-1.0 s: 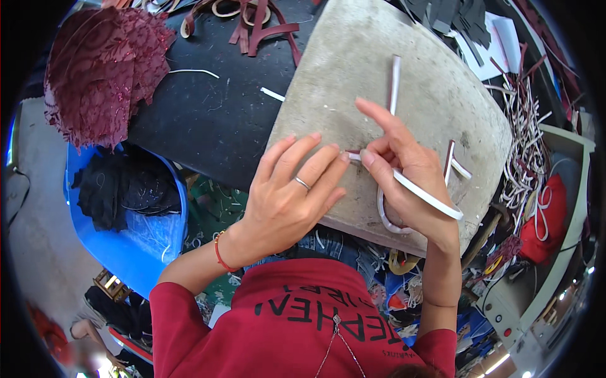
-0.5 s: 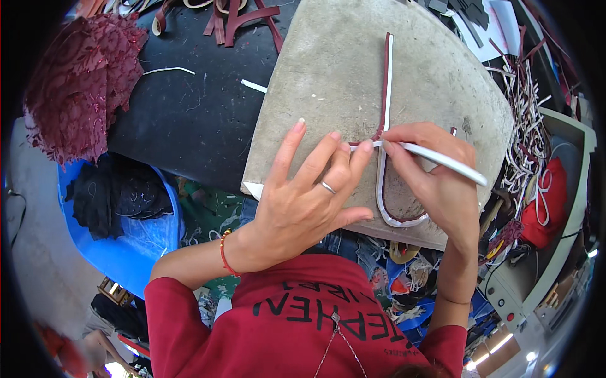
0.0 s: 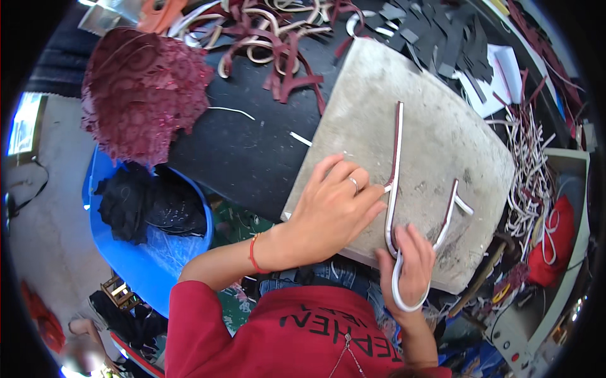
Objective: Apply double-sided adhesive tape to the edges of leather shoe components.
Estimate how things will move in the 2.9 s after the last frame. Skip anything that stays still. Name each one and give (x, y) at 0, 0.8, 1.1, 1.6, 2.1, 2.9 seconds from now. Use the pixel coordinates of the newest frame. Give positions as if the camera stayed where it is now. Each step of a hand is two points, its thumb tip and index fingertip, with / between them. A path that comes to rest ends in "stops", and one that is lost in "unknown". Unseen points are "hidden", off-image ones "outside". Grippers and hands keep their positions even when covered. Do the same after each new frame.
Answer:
white double-sided tape roll: (405, 286) (520, 259) (476, 359) (460, 351) (451, 279) (492, 265)
maroon branched leather strap: hidden (265, 55) (310, 82) (406, 161) (390, 166) (405, 229)
left hand: (372, 206)/(384, 179) (271, 15)/(252, 14) outside (411, 291)/(414, 281) (371, 121)/(385, 117) (300, 165)/(318, 147)
right hand: (387, 243)/(403, 228) (522, 237)/(526, 227) unknown

